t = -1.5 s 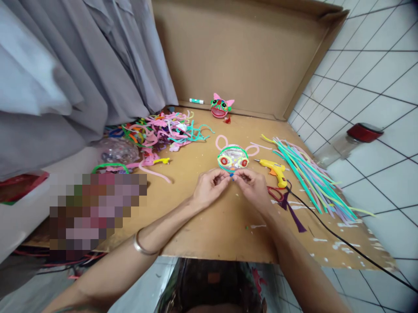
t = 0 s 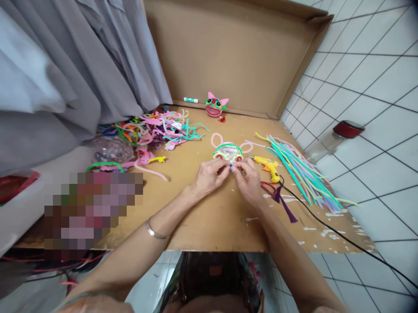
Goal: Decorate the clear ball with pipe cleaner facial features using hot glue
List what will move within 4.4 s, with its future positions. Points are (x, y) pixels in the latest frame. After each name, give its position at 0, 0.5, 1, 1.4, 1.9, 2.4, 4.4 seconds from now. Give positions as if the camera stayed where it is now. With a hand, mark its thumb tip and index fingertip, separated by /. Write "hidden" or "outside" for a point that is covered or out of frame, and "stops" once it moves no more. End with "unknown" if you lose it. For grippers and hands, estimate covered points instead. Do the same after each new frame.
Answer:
left hand: (229, 168)/(230, 170) (228, 166)/(227, 171) (228, 166)/(227, 170) (229, 166)/(227, 171) (229, 166)/(227, 170) (231, 167)/(228, 171) (230, 165)/(218, 142)

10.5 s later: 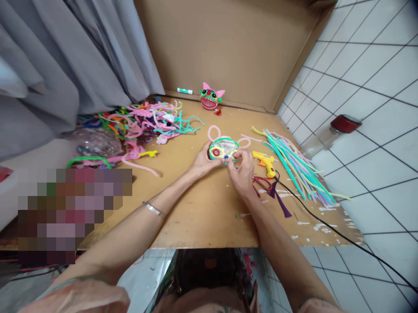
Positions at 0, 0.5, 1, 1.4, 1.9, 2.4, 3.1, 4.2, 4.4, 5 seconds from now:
left hand: (224, 160)/(218, 142) (225, 161)/(215, 141) (225, 161)/(216, 141) (219, 159)/(215, 141) (224, 159)/(224, 161) (226, 165)/(227, 163) (225, 164)/(225, 166) stops

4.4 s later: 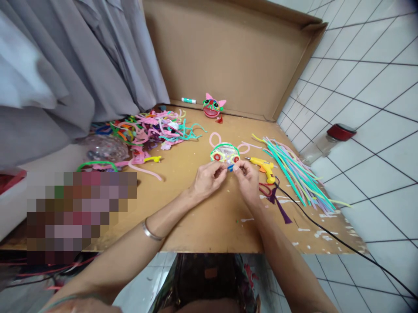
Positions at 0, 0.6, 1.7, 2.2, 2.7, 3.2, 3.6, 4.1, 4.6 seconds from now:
yellow hot glue gun: (266, 167) (266, 167) (266, 167) (266, 167) (266, 167) (263, 165) (271, 160) (263, 159) (263, 159)
right hand: (234, 167)/(235, 169) (234, 166)/(233, 168) (233, 166)/(232, 170) (234, 167)/(230, 168) (243, 167)/(242, 164) (258, 167)/(272, 171) (268, 165)/(276, 167) (257, 167)/(266, 166) (258, 168)/(264, 168)

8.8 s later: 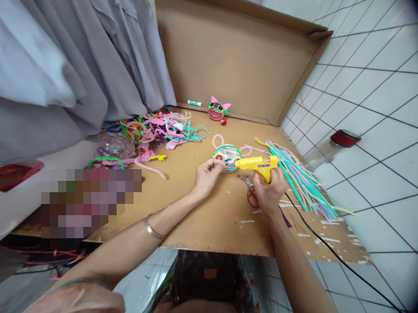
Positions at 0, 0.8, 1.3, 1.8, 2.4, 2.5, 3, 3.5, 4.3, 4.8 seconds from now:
small blue and pink pipe cleaner piece: (227, 162) (227, 162) (228, 162) (235, 174) (239, 190) (236, 191) (233, 198) (236, 195) (237, 189) (236, 189)
yellow hot glue gun: (260, 164) (259, 165) (270, 162) (277, 163) (270, 175) stops
left hand: (225, 164)/(223, 169) (225, 163)/(222, 169) (225, 164)/(223, 168) (234, 172)/(228, 177) (239, 189)/(233, 191) (238, 190)/(232, 193) (236, 197)/(232, 200) (239, 191)/(232, 195) (239, 189)/(233, 191) (235, 189)/(233, 190)
right hand: (258, 174)/(262, 175) (258, 174)/(261, 174) (263, 171)/(270, 175) (268, 169)/(273, 174) (250, 175)/(248, 176) (241, 182)/(240, 183) (234, 194)/(234, 196) (237, 194)/(238, 195) (239, 187)/(240, 188) (237, 187)/(237, 188)

